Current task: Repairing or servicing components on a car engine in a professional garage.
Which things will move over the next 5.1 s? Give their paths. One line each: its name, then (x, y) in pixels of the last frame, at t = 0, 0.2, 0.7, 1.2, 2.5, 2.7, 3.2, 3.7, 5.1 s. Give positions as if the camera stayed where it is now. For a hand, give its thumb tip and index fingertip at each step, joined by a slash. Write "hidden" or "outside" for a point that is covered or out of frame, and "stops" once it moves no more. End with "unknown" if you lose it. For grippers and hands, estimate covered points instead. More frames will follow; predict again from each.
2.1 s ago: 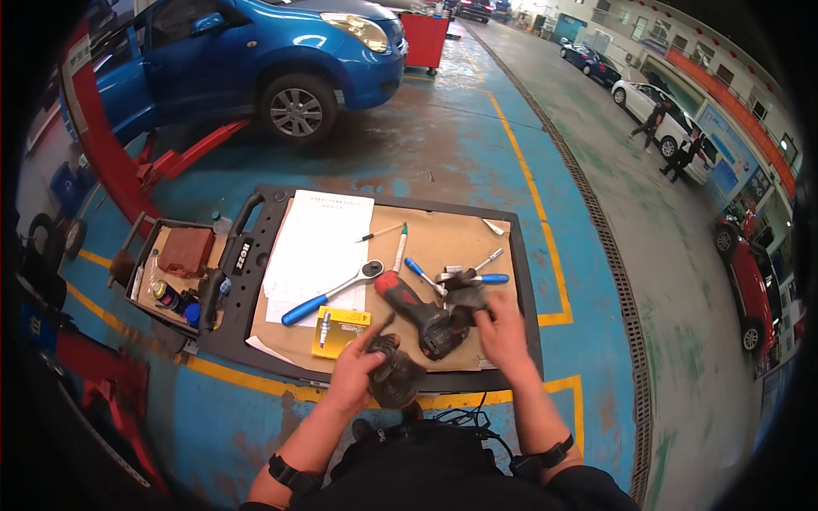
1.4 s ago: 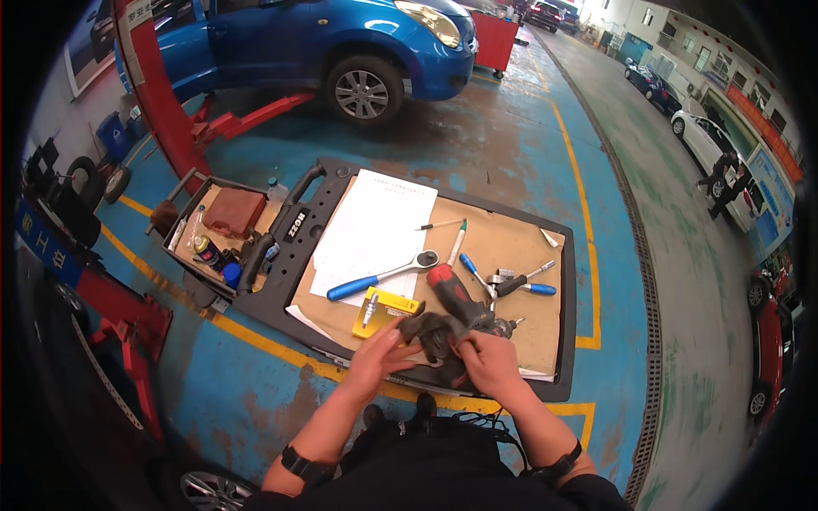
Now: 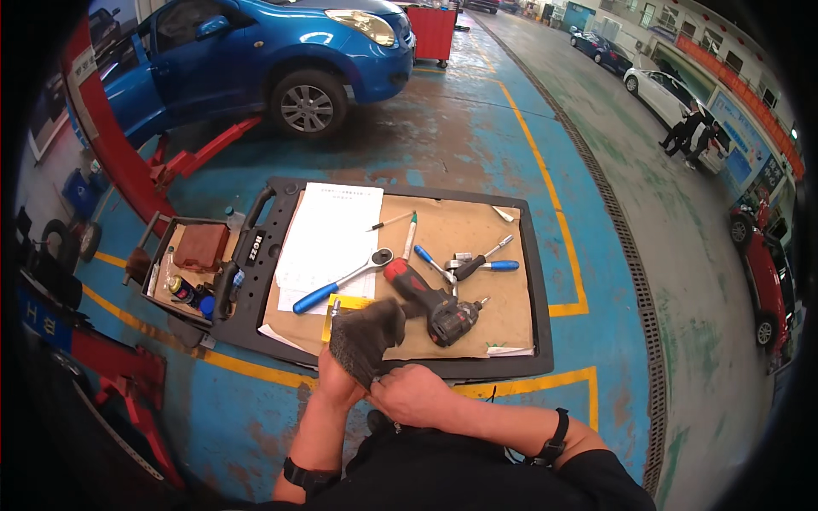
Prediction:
blue-handled ratchet with black-grip socket extension: (469, 267) (469, 267) (469, 267) (469, 267) (469, 267) (469, 267) (469, 267) (469, 267) outside
left hand: (352, 323)/(375, 310) (340, 321)/(360, 302) (370, 305)/(392, 304) (379, 290)/(405, 280) (431, 356)/(417, 346) (441, 368)/(432, 359) (485, 385)/(486, 367) (539, 386)/(534, 374) outside
right hand: (373, 400)/(388, 395) (373, 412)/(383, 406) (375, 424)/(381, 415) (368, 434)/(385, 424) (434, 331)/(427, 323) (449, 309)/(441, 300) (474, 309)/(466, 281) (532, 284)/(530, 265) outside

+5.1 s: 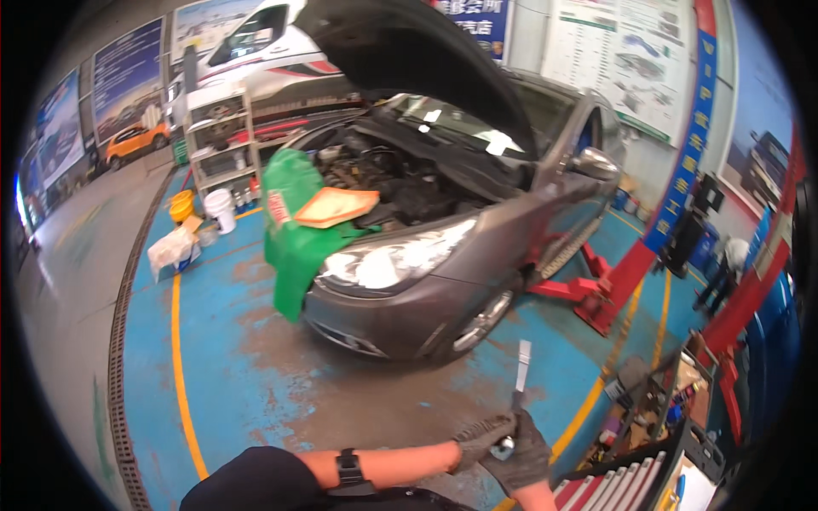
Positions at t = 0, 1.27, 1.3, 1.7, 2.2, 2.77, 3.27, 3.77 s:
blue-handled ratchet with black-grip socket extension: (516, 406) (208, 235) (210, 233) (292, 203) (299, 197) (298, 188) (312, 176) (373, 150)
left hand: (513, 424)/(519, 421) (198, 252)/(200, 254) (199, 249)/(201, 250) (196, 231)/(197, 240) (237, 202)/(238, 214) (245, 190)/(250, 202) (257, 189)/(260, 200) (347, 151)/(353, 151)
right hand: (478, 450)/(514, 411) (209, 220)/(215, 228) (211, 218)/(218, 227) (286, 188)/(284, 191) (298, 187)/(297, 190) (293, 181)/(292, 184) (312, 168)/(312, 173) (365, 142)/(368, 140)

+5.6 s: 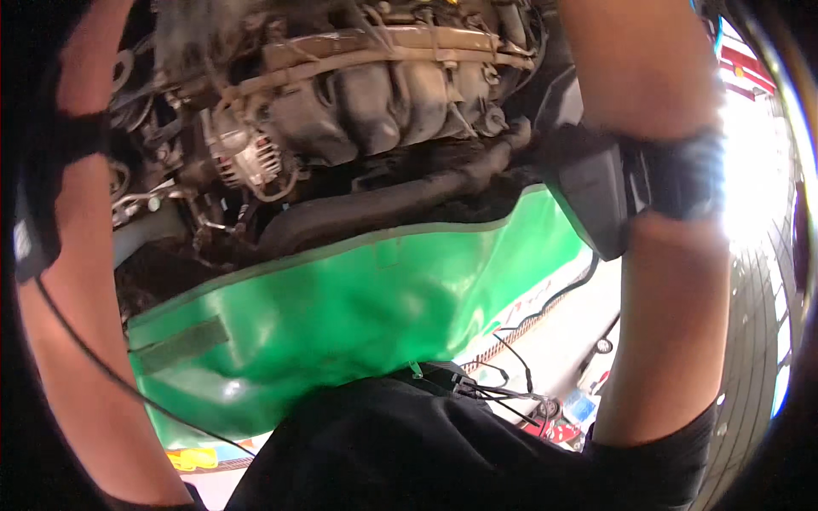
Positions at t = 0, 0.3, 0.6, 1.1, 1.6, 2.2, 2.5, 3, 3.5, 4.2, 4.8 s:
blue-handled ratchet with black-grip socket extension: hidden hidden hidden hidden hidden hidden hidden hidden hidden (545, 215) outside

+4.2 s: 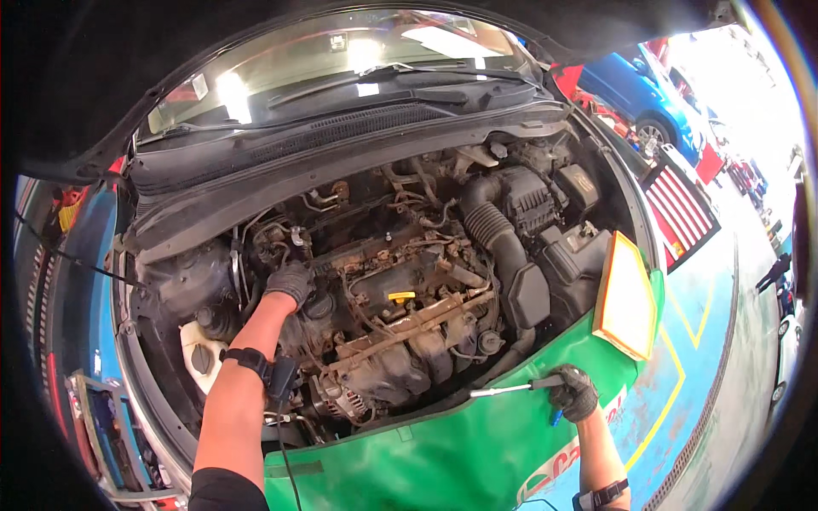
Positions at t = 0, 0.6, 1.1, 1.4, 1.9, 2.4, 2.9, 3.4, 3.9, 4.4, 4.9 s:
blue-handled ratchet with black-grip socket extension: (546, 382) (352, 223) (355, 219) (356, 226) (340, 233) (340, 219) (352, 208) (324, 221) (336, 218) (401, 209) (388, 206)
left hand: (310, 288)/(302, 278) (334, 279)/(333, 264) (345, 277)/(340, 259) (340, 309)/(330, 283) (351, 266)/(347, 258) (348, 254)/(342, 243) (350, 259)/(337, 243) (351, 263)/(339, 251) (357, 266)/(346, 249) (362, 279)/(358, 267) (359, 279)/(354, 269)
right hand: (567, 367)/(554, 374) (350, 225)/(341, 215) (358, 210)/(349, 195) (362, 219)/(356, 203) (348, 233)/(344, 227) (315, 215)/(318, 209) (294, 208)/(293, 185) (336, 222)/(329, 216) (351, 210)/(351, 208) (422, 199)/(413, 190) (409, 192)/(406, 188)

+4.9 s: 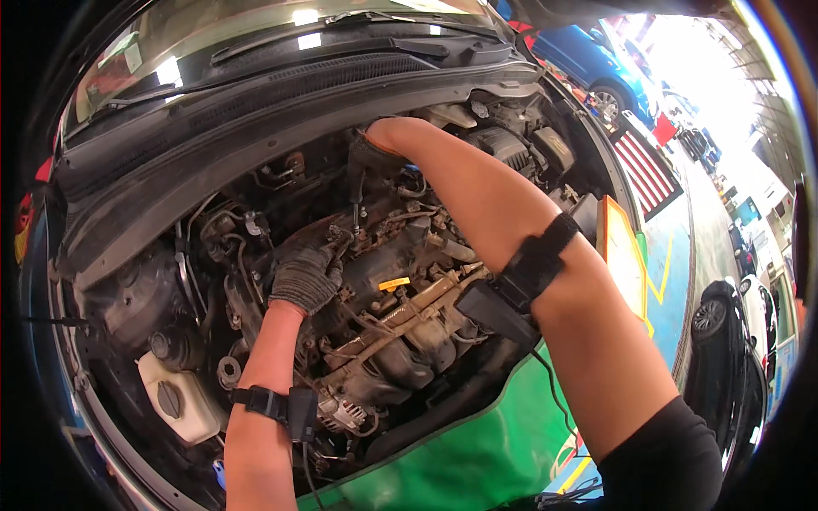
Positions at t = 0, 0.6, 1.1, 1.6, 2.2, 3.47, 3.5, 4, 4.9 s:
blue-handled ratchet with black-grip socket extension: (358, 176) (360, 177) hidden hidden (375, 157) (387, 177) (389, 178) (394, 171) (408, 170)
left hand: (336, 268)/(327, 256) (349, 265)/(331, 245) (346, 262)/(339, 238) (326, 261)/(320, 242) (343, 262)/(346, 240) (342, 268)/(323, 258) (343, 268)/(324, 256) (348, 265)/(326, 261) (349, 266)/(324, 264)
right hand: (384, 158)/(378, 154) (331, 167)/(338, 164) (304, 163)/(306, 147) (314, 186)/(310, 171) (302, 185)/(296, 169) (376, 154)/(377, 152) (375, 155)/(377, 152) (411, 148)/(404, 145) (397, 142)/(387, 127)

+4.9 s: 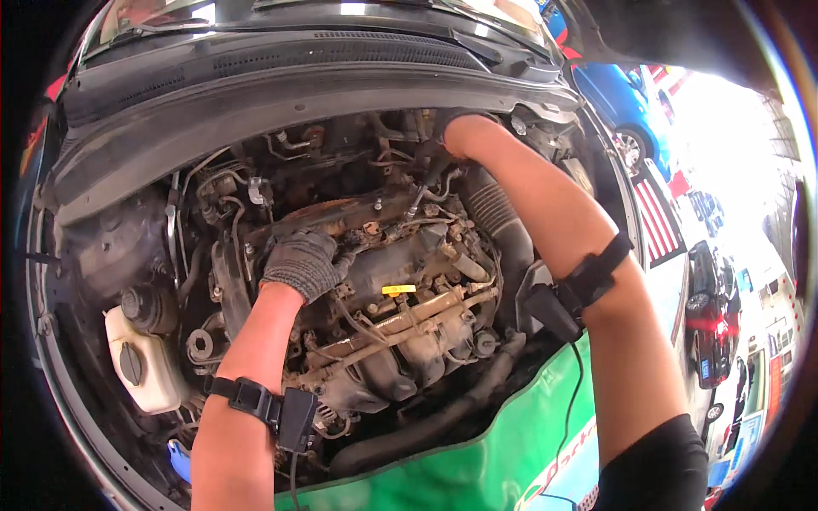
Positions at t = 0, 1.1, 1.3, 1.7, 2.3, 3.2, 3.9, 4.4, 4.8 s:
blue-handled ratchet with black-grip socket extension: (433, 170) (425, 168) (419, 168) (448, 159) (443, 150) outside (389, 494) (544, 402) (523, 373)
left hand: (352, 259)/(325, 250) (352, 257)/(324, 246) (354, 258)/(324, 247) (352, 256)/(327, 247) (352, 256)/(327, 238) (417, 495)/(414, 480) outside/(361, 505) (436, 379)/(415, 350) (340, 267)/(307, 242)
right hand: (430, 138)/(422, 120) (447, 148)/(425, 142) (453, 148)/(426, 140) (450, 157)/(435, 142) (448, 159)/(440, 130) outside/(527, 502) (549, 409)/(578, 379) (545, 407)/(529, 406) (538, 372)/(523, 360)

